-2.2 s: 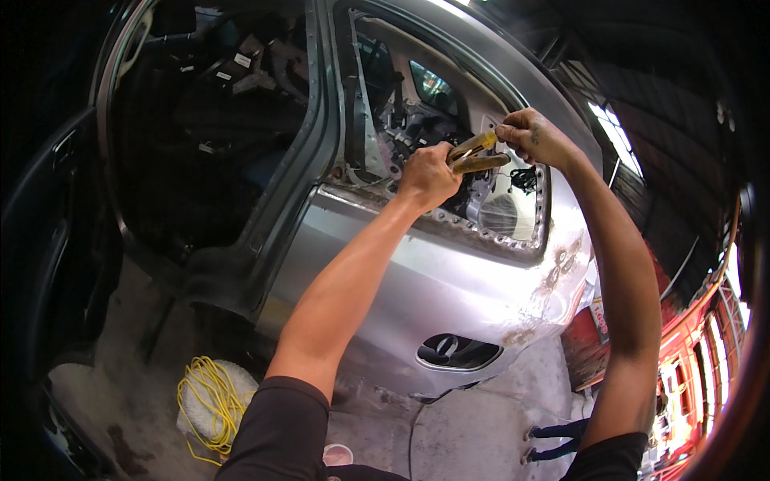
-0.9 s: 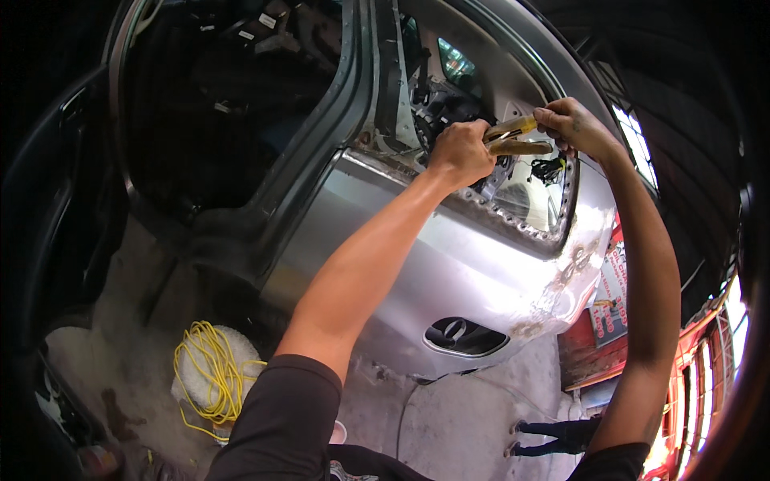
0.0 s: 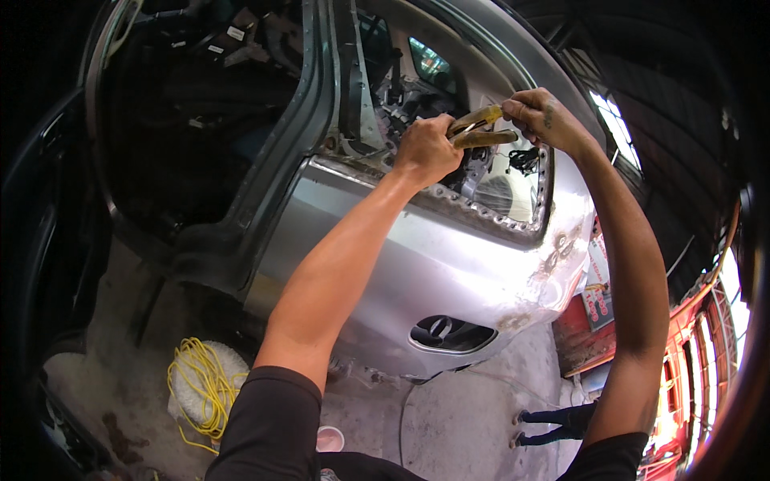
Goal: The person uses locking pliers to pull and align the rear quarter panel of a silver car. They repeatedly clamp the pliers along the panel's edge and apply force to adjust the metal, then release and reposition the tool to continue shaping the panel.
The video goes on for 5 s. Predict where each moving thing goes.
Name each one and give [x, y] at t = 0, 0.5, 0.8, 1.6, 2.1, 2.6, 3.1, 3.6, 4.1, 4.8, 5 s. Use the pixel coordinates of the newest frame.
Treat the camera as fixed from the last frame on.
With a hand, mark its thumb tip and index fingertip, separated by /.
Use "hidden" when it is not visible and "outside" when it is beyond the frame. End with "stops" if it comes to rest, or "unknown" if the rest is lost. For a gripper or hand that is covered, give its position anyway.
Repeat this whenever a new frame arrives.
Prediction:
locking pliers with yellow handles: [474, 130] [471, 130] [472, 132] [471, 130] [470, 127] [469, 136] [466, 133] [463, 132] [476, 128] [466, 130] [457, 130]
right hand: [501, 104]/[509, 121] [499, 98]/[511, 123] [497, 103]/[506, 117] [498, 102]/[510, 129] [498, 108]/[505, 117] [498, 156]/[492, 130] [494, 134]/[486, 121] [481, 138]/[484, 120] [504, 114]/[496, 105] [475, 146]/[486, 141] [476, 132]/[479, 119]

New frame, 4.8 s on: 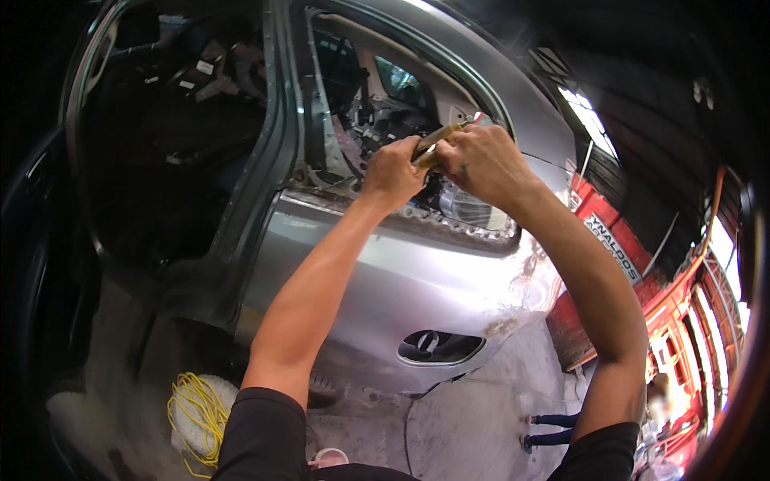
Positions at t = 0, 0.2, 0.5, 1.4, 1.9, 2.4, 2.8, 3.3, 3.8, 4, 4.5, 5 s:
locking pliers with yellow handles: [431, 148] [421, 149] [435, 148] [436, 149] [431, 153] [420, 157] [407, 163] [419, 168] [419, 170] [418, 171] [411, 173] [408, 171]
left hand: [429, 156]/[422, 147] [426, 157]/[420, 147] [432, 160]/[423, 152] [435, 160]/[425, 149] [439, 162]/[425, 152] [422, 213]/[410, 194] [436, 318]/[441, 328] [433, 311]/[441, 312] [429, 311]/[440, 310] [429, 311]/[440, 311] [426, 313]/[436, 314] [423, 313]/[434, 313]
right hand: [440, 163]/[450, 156] [438, 150]/[441, 137] [468, 121]/[471, 119] [448, 114]/[471, 117] [467, 165]/[452, 146] [454, 146]/[446, 140] [461, 143]/[449, 139] [455, 160]/[445, 136] [453, 162]/[445, 140] [459, 157]/[439, 138] [459, 162]/[430, 143] [459, 160]/[432, 141]

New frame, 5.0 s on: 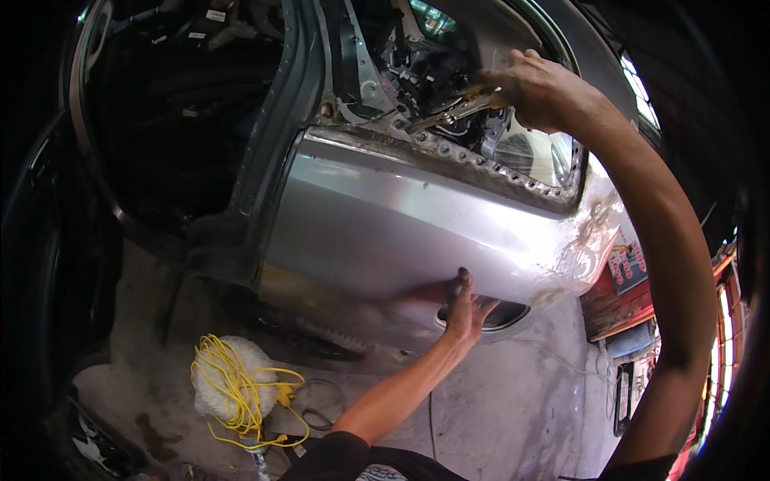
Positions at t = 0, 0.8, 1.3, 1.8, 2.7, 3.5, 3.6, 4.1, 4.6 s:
locking pliers with yellow handles: [460, 108] [454, 99] [450, 102] [466, 128] [667, 251] [608, 259] [608, 254] [615, 258] [617, 256]
left hand: [468, 273]/[478, 272] [462, 268]/[468, 261] [455, 262]/[463, 261] [464, 262]/[471, 265] [429, 269]/[421, 250] [440, 268]/[448, 247] [441, 266]/[448, 247] [444, 267]/[451, 248] [449, 267]/[460, 247]
right hand: [520, 100]/[487, 76] [512, 98]/[498, 91] [500, 113]/[493, 100] [495, 156]/[496, 133] [639, 254]/[643, 242] [600, 267]/[597, 258] stops

